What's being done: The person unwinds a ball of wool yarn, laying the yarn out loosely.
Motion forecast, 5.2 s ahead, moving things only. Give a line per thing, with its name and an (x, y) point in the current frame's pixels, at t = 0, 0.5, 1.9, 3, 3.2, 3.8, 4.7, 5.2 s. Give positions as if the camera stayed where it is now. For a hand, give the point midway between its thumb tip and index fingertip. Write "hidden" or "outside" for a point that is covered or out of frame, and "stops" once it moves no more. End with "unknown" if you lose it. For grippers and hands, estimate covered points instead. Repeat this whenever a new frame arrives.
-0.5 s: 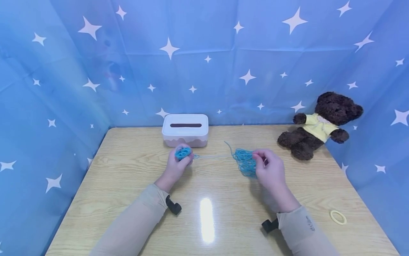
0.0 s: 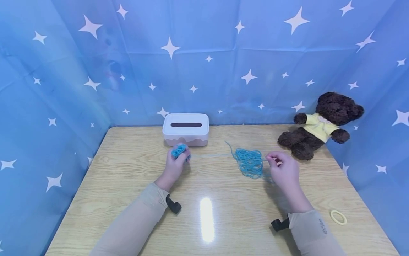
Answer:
ball of turquoise yarn: (179, 151) (176, 150) (186, 156) (176, 152) (184, 155) (186, 156) (187, 157) (180, 153)
left hand: (193, 153) (191, 153) (203, 157) (193, 151) (200, 154) (203, 156) (202, 159) (196, 153)
right hand: (274, 157) (274, 166) (221, 160) (272, 165) (266, 168) (215, 164) (234, 156) (269, 157)

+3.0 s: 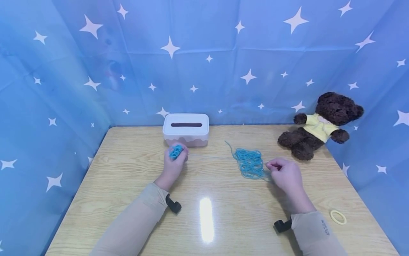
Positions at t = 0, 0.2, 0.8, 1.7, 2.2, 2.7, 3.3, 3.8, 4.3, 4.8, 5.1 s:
ball of turquoise yarn: (176, 151) (184, 155) (186, 156) (187, 157) (180, 153) (181, 153) (184, 154) (184, 155) (180, 153) (179, 154) (175, 152)
left hand: (193, 151) (200, 154) (203, 156) (202, 159) (196, 153) (196, 152) (201, 155) (201, 155) (195, 154) (195, 154) (192, 153)
right hand: (272, 165) (266, 168) (215, 164) (234, 156) (269, 157) (270, 169) (226, 160) (208, 162) (236, 162) (263, 163) (272, 167)

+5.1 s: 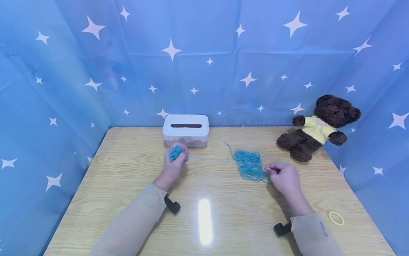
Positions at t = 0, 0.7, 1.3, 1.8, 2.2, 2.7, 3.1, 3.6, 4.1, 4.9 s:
ball of turquoise yarn: (175, 152) (184, 156) (186, 156) (182, 155) (178, 153) (182, 154) (183, 156) (185, 156) (184, 155) (181, 154)
left hand: (192, 154) (200, 157) (201, 158) (198, 156) (195, 154) (198, 155) (200, 156) (201, 157) (200, 156) (197, 155)
right hand: (271, 168) (232, 165) (209, 162) (244, 160) (269, 165) (266, 170) (249, 159) (205, 162) (225, 161) (270, 166)

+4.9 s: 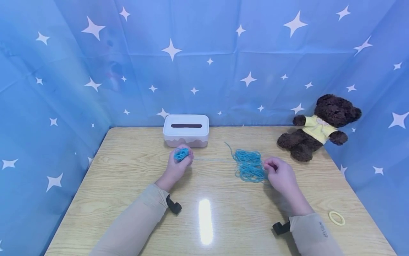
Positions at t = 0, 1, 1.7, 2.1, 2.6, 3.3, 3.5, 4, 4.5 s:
right hand: (271, 166) (227, 161) (216, 161) (240, 162) (268, 164) (265, 170) (262, 164) (210, 164) (214, 163)

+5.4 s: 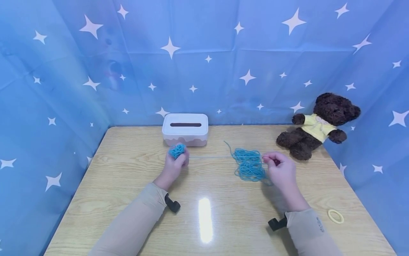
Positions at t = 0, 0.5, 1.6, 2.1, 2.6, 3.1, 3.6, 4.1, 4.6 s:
ball of turquoise yarn: (177, 151) (181, 153) (187, 154) (184, 152) (177, 150) (183, 152) (185, 153) (186, 153) (176, 149)
left hand: (191, 155) (197, 155) (202, 155) (198, 153) (192, 150) (199, 152) (202, 154) (200, 154) (191, 151)
right hand: (270, 159) (264, 166) (213, 161) (249, 155) (272, 162) (261, 159) (206, 161) (209, 167) (248, 168)

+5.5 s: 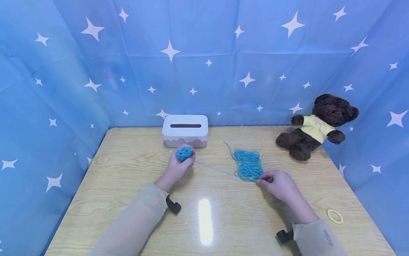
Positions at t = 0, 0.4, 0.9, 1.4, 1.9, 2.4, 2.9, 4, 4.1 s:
ball of turquoise yarn: (184, 154) (187, 156) (188, 157) (182, 153) (179, 152) (174, 151) (186, 156) (194, 158) (195, 158)
left hand: (199, 155) (203, 157) (205, 159) (198, 158) (194, 157) (189, 153) (201, 159) (204, 151) (207, 152)
right hand: (263, 182) (234, 173) (204, 163) (220, 170) (253, 172) (272, 178) (265, 183) (210, 172) (213, 173)

